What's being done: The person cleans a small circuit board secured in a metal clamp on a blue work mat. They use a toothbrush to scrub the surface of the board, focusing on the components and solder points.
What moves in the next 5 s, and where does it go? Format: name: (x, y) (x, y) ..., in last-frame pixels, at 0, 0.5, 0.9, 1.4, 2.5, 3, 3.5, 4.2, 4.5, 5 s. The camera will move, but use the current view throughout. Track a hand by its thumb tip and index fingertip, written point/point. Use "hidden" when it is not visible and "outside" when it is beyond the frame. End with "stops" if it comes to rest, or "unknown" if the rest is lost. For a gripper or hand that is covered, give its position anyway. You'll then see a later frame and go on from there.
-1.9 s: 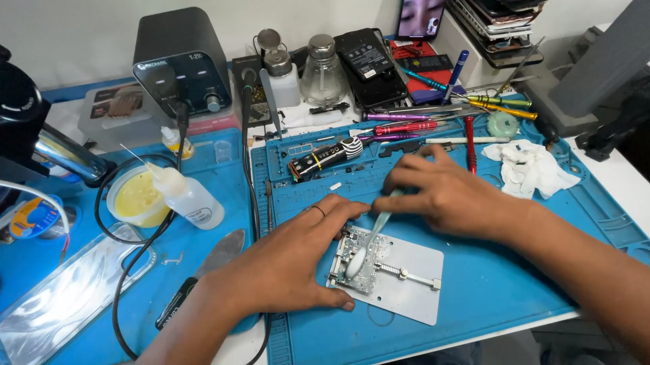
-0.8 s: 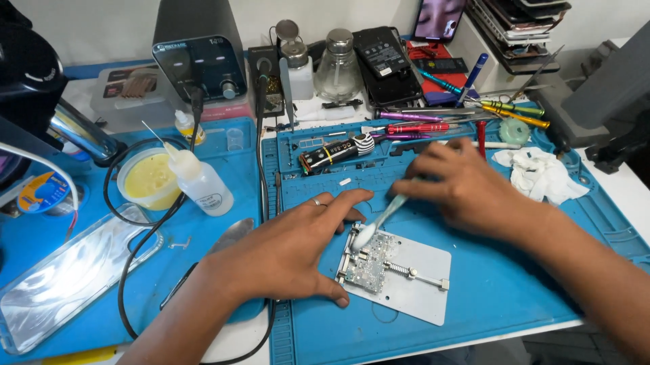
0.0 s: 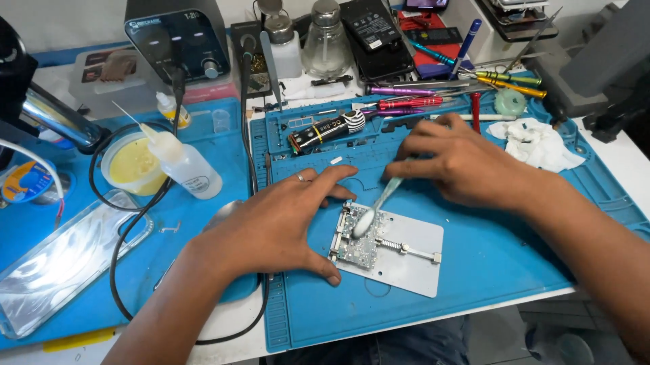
white and teal toothbrush: (394, 182) (399, 185) (390, 202) (400, 167) (455, 133) (419, 167) (406, 163) (430, 182) (450, 137) (401, 177)
left hand: (339, 288)/(358, 170) (337, 290)/(356, 171) (340, 290)/(359, 170) (346, 285)/(362, 174) (337, 272)/(376, 195) (335, 279)/(362, 186) (335, 281)/(356, 189) (333, 287)/(355, 193) (334, 294)/(358, 194) (357, 214)/(337, 146)
right hand: (427, 167)/(386, 169) (433, 166)/(392, 170) (415, 176)/(380, 188) (444, 151)/(398, 153) (487, 124)/(437, 124) (457, 144)/(409, 150) (450, 146)/(403, 148) (453, 163)/(418, 175) (460, 148)/(433, 134) (426, 182)/(392, 185)

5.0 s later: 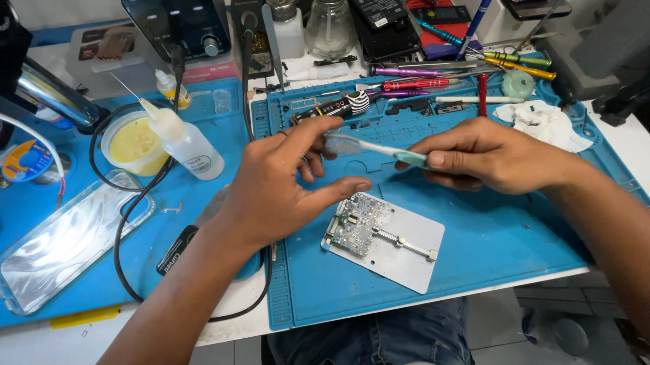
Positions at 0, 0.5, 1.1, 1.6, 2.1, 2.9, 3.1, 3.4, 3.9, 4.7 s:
white and teal toothbrush: (406, 157) (404, 166) (398, 156) (417, 140) (409, 156) (405, 176) (405, 186) (406, 157) (408, 160) (412, 159)
metal clamp with circuit board: (384, 240) (384, 240) (384, 240) (386, 238) (388, 238) (372, 192) stops
left hand: (362, 192)/(343, 123) (357, 185)/(345, 141) (319, 175)/(340, 142) (349, 266)/(371, 146) (352, 257)/(370, 134) (353, 229)/(347, 128) (353, 229)/(347, 128) (354, 232)/(349, 125) (353, 239)/(347, 123) (354, 235)/(343, 120)
right hand: (431, 162)/(397, 166) (421, 170)/(387, 174) (416, 163)/(395, 145) (446, 129)/(412, 129) (428, 155)/(401, 148) (420, 186)/(392, 167) (424, 197)/(392, 179) (423, 171)/(397, 145) (425, 175)/(397, 152) (430, 172)/(405, 149)

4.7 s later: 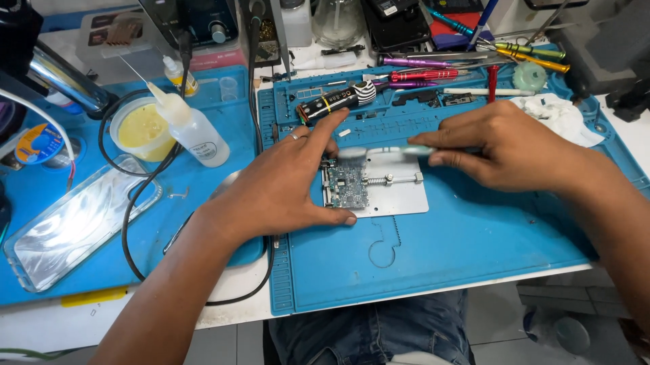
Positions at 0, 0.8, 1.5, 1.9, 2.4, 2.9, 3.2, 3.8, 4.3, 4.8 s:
white and teal toothbrush: (415, 151) (416, 150) (407, 162) (410, 184) (410, 167) (413, 151) (417, 157) (454, 102) (490, 72) (438, 271)
metal clamp with circuit board: (375, 184) (375, 184) (374, 185) (373, 185) (373, 186) (373, 186) (375, 186) (374, 183) (376, 188) (381, 198)
left hand: (354, 226)/(347, 110) (352, 231)/(351, 113) (353, 230)/(352, 117) (353, 228)/(354, 120) (351, 227)/(352, 120) (350, 227)/(350, 119) (350, 226)/(354, 120) (354, 225)/(364, 121) (361, 251)/(358, 161) (351, 262)/(369, 172)
right hand: (433, 165)/(409, 141) (433, 164)/(409, 141) (422, 174)/(397, 153) (429, 199)/(399, 179) (427, 180)/(401, 159) (429, 165)/(406, 144) (435, 171)/(408, 148) (465, 122)/(452, 94) (496, 96)/(497, 57) (457, 297)/(458, 262)

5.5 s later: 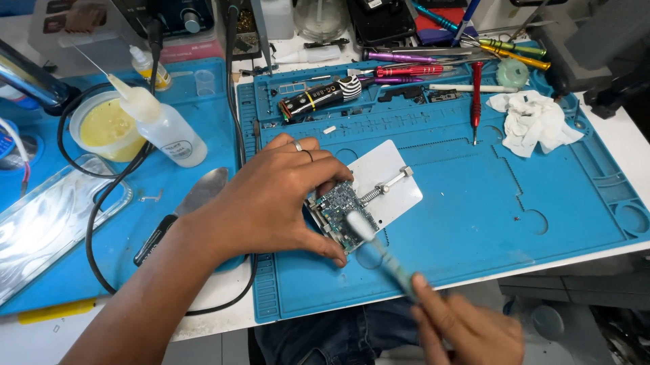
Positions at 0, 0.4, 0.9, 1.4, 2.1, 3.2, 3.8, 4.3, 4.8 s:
white and teal toothbrush: (399, 274) (408, 269) (401, 268) (406, 269) (399, 272) (400, 268) (384, 255) (377, 242) (377, 245)
left hand: (341, 272)/(349, 184) (340, 271)/(350, 184) (340, 271)/(351, 182) (345, 272)/(353, 186) (340, 264)/(345, 181) (339, 268)/(350, 175) (339, 270)/(350, 180) (341, 269)/(357, 156) (341, 269)/(357, 157)
right hand: (417, 303)/(422, 275) (422, 290)/(424, 263) (416, 291)/(415, 264) (418, 291)/(421, 263) (419, 305)/(414, 265) (422, 304)/(418, 268) (402, 291)/(397, 249) (394, 279)/(386, 240) (396, 278)/(386, 238)

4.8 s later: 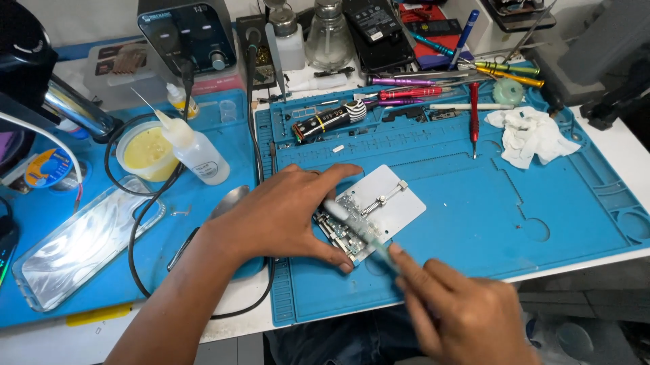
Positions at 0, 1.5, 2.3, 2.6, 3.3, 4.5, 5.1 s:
white and teal toothbrush: (384, 253) (407, 271) (378, 267) (384, 262) (377, 269) (481, 253) (398, 154)
metal clamp with circuit board: (370, 215) (369, 215) (368, 216) (369, 217) (369, 216) (374, 208) (371, 232)
left hand: (350, 275)/(363, 173) (342, 270)/(362, 206) (341, 274)/(362, 178) (342, 275)/(361, 176) (351, 278)/(364, 175) (343, 252)/(355, 172) (336, 264)/(359, 187)
right hand: (403, 285)/(392, 246) (431, 303)/(424, 272) (398, 304)/(390, 264) (407, 294)/(396, 255) (402, 302)/(390, 263) (499, 283)/(495, 238) (410, 156)/(391, 144)

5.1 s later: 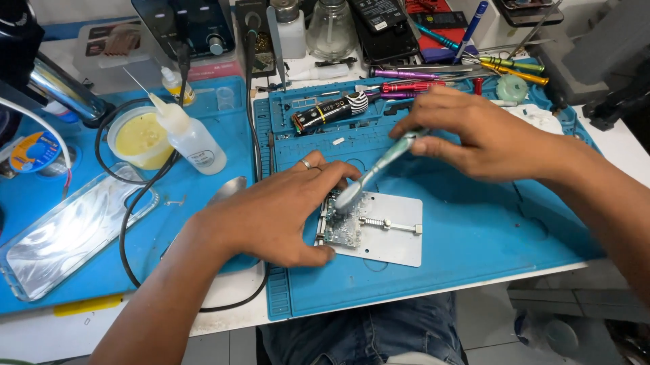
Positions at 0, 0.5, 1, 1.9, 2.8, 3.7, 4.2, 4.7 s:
white and teal toothbrush: (400, 148) (368, 181) (365, 193) (369, 185) (371, 175) (363, 185) (368, 158) (373, 142)
left hand: (334, 258)/(359, 181) (339, 265)/(353, 201) (340, 263)/(349, 197) (340, 263)/(353, 197) (337, 263)/(348, 199) (339, 261)/(348, 200) (337, 262)/(348, 201) (333, 256)/(344, 195)
right hand: (413, 150)/(393, 138) (347, 150)/(373, 159) (347, 162)/(364, 169) (355, 151)/(374, 158) (368, 143)/(376, 152) (352, 153)/(369, 160) (364, 127)/(374, 136) (374, 113)/(384, 122)

